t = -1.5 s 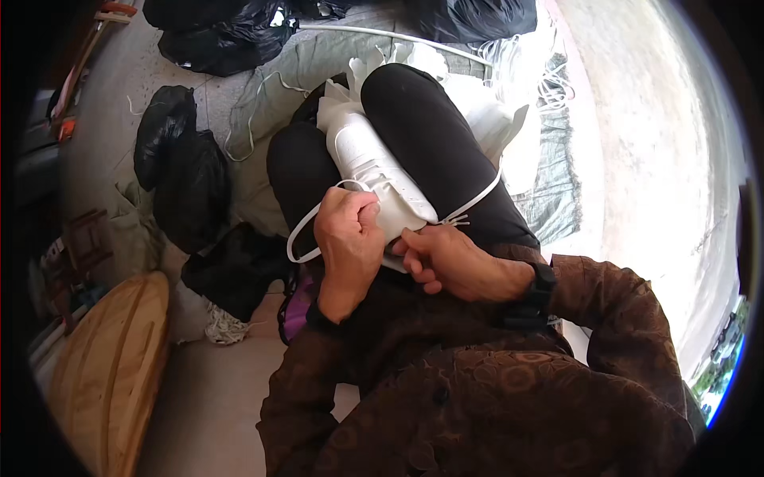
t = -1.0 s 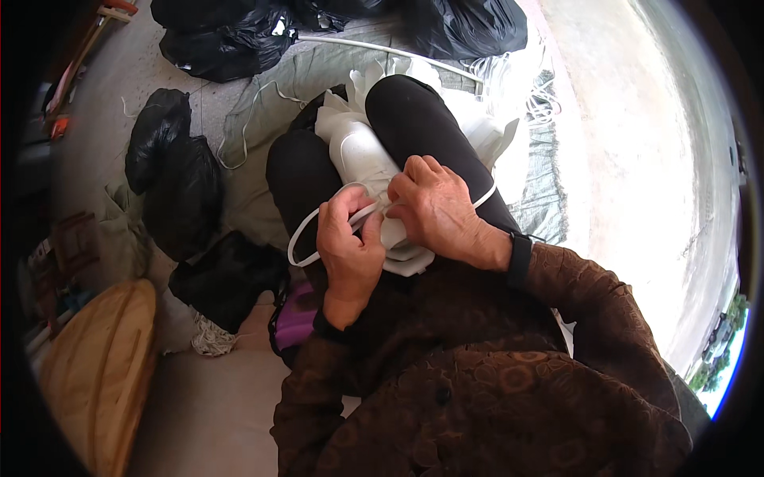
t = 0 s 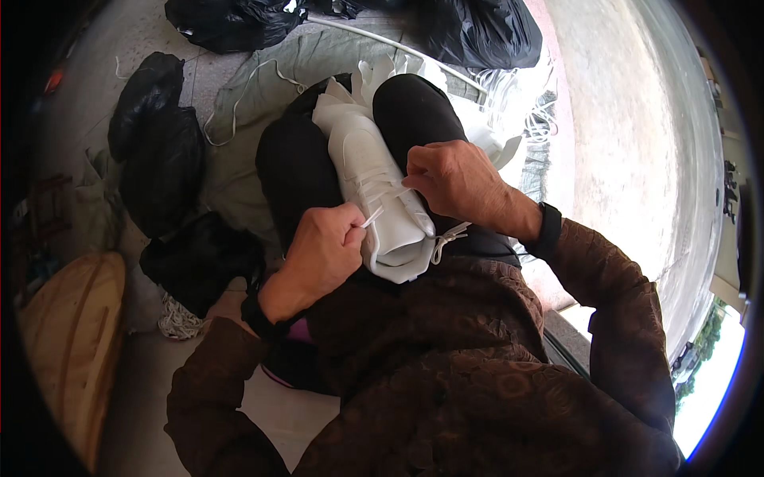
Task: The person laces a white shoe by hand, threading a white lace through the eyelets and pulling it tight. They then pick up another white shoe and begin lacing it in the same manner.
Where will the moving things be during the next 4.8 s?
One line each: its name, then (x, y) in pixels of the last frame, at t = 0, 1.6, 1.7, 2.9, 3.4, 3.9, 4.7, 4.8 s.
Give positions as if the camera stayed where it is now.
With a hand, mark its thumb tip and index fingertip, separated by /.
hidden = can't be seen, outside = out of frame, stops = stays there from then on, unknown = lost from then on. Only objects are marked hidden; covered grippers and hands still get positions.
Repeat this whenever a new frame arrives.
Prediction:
white shoe upper: (377, 191) (373, 196) (374, 196) (365, 185) (364, 175) (363, 172) (372, 193) (374, 193)
white shoelace: (380, 207) (376, 204) (377, 205) (371, 203) (354, 211) (357, 211) (366, 215) (368, 215)
left hand: (367, 229)/(362, 231) (350, 211)/(333, 195) (351, 211)/(333, 194) (348, 236)/(328, 204) (367, 236)/(340, 208) (367, 233)/(343, 216) (221, 256)/(233, 261) (226, 254)/(227, 252)
right hand: (417, 182)/(422, 174) (417, 198)/(419, 191) (417, 198)/(419, 191) (407, 214)/(405, 194) (413, 216)/(407, 201) (377, 226)/(378, 209) (428, 206)/(437, 193) (428, 214)/(434, 197)

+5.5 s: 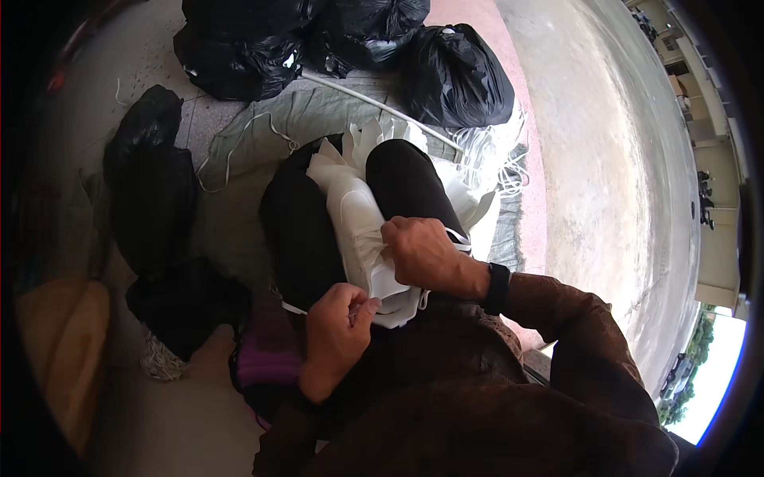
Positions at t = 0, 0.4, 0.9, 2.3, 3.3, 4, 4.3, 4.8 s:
white shoelace: (372, 265) (369, 265) (372, 265) (369, 251) (370, 250) (391, 259) (370, 270) (374, 265)
left hand: (375, 293)/(363, 300) (365, 323)/(342, 338) (128, 308)/(137, 320) (360, 277)/(357, 279) (359, 289)/(335, 267) (397, 323)/(393, 356) (216, 315)/(243, 340) (230, 280)/(239, 314)
right hand: (391, 252)/(393, 241) (407, 240)/(411, 234) (412, 265)/(411, 257) (398, 277)/(403, 261) (370, 287)/(366, 273) (527, 178)/(530, 192) (437, 222)/(441, 220) (429, 264)/(428, 262)

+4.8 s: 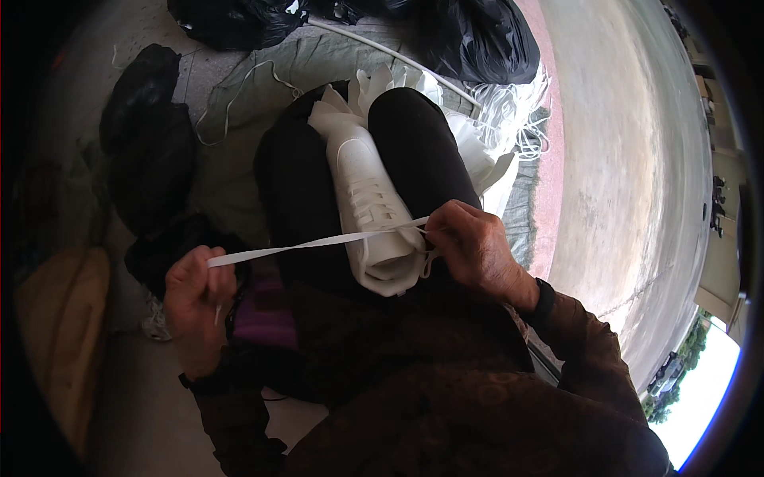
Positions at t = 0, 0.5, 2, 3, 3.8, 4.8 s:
white shoelace: (375, 231) (371, 236) (372, 219) (380, 211) (375, 239) (381, 239)
left hand: (212, 249)/(223, 285) (206, 238)/(218, 255) (354, 257)/(359, 241) (359, 261)/(364, 251) (355, 290)/(337, 247) (372, 278)/(390, 268)
right hand: (437, 231)/(437, 229) (427, 226)/(428, 223) (416, 242)/(410, 230) (426, 264)/(432, 260) (403, 288)/(412, 287) (391, 320)/(392, 315)

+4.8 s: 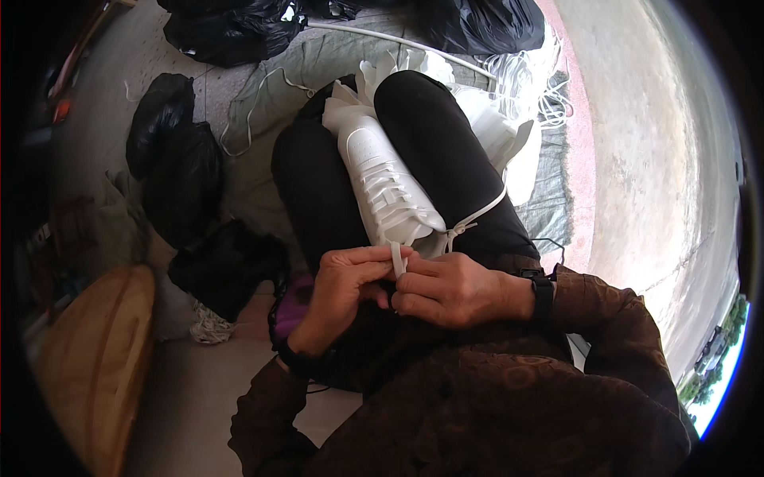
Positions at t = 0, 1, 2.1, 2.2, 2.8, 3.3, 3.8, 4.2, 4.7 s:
white shoe upper: (384, 181) (382, 187) (361, 149) (361, 149) (361, 149) (361, 149) hidden hidden hidden
white shoelace: (394, 221) (383, 199) hidden hidden hidden hidden hidden hidden hidden
white shoe upper: hidden (573, 165) (402, 246) (395, 233) (368, 210) (371, 209) (397, 187) (348, 185) (349, 186)
stack of white shoe uppers: (492, 129) (492, 129) (492, 129) (492, 129) (492, 129) (441, 69) (557, 132) (502, 171) (546, 196)
left hand: (390, 261)/(409, 249) (483, 280)/(479, 261) (402, 288)/(393, 266) (396, 292)/(376, 264) (388, 266)/(392, 243) (401, 278)/(390, 257) (394, 274)/(392, 239) (356, 239)/(357, 218) (361, 245)/(352, 226)
right hand: (412, 303)/(411, 296) (590, 124)/(582, 123) (484, 301)/(473, 287) (465, 288)/(464, 281) (426, 229)/(423, 205) (394, 92)/(399, 95) (467, 98)/(466, 95) (481, 132)/(491, 145) (511, 128)/(507, 115)

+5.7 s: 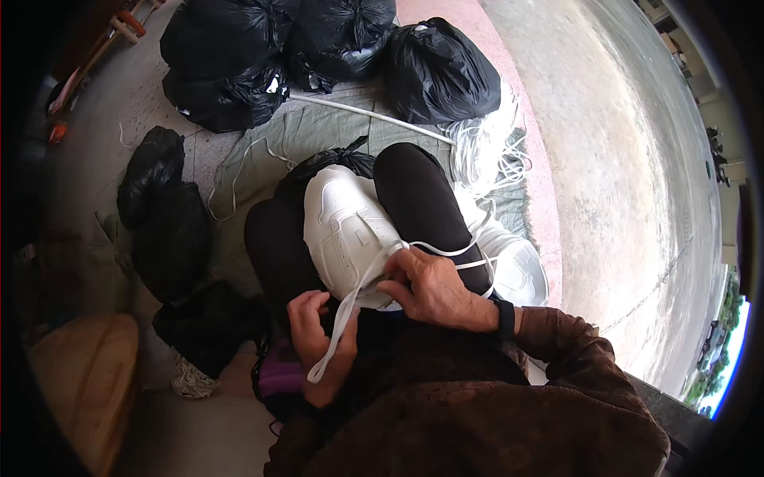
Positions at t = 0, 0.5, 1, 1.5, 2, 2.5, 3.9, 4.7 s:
white shoelace: (384, 256) (369, 230) (375, 229) (409, 296) (349, 250) (353, 216) (352, 211) (351, 210)
left hand: (354, 308)/(332, 295) (356, 286)/(332, 255) (360, 282)/(339, 250) (319, 329)/(343, 353) (158, 346)/(156, 347) (128, 341)/(128, 333) (342, 231)/(322, 222) (340, 233)/(318, 220)
right hand: (384, 297)/(391, 279) (398, 272)/(397, 257) (390, 267)/(388, 251) (463, 269)/(467, 250) (471, 189)/(476, 185) (560, 133)/(562, 140) (385, 211)/(392, 202) (379, 208)/(386, 197)

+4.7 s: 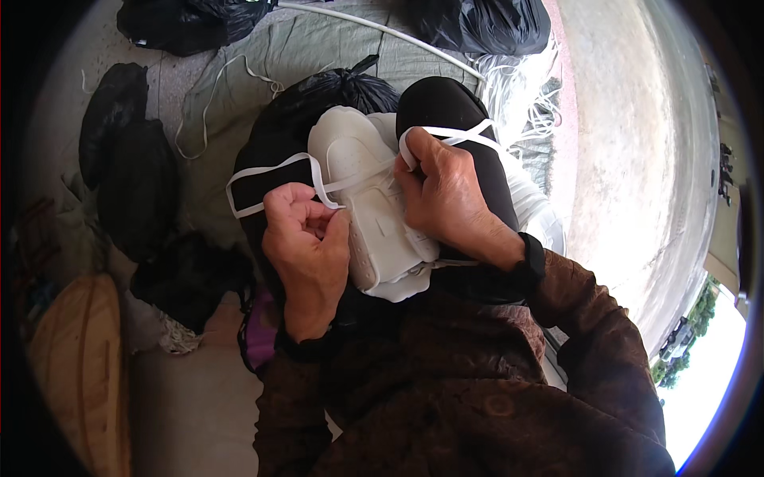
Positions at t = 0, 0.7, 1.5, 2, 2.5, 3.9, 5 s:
white shoelace: (361, 178) (356, 177) (357, 176) (351, 174) (331, 184) (412, 134) (386, 151)
left hand: (342, 209)/(311, 192) (351, 215)/(308, 195) (349, 226)/(323, 188) (342, 224)/(321, 181) (340, 218)/(310, 178) (376, 201)/(354, 185) (391, 197)/(372, 186)
right hand: (401, 174)/(415, 163) (396, 181)/(394, 167) (399, 172)/(400, 155) (386, 175)/(386, 156) (353, 214)/(352, 179) (387, 209)/(382, 178) (400, 197)/(399, 179)

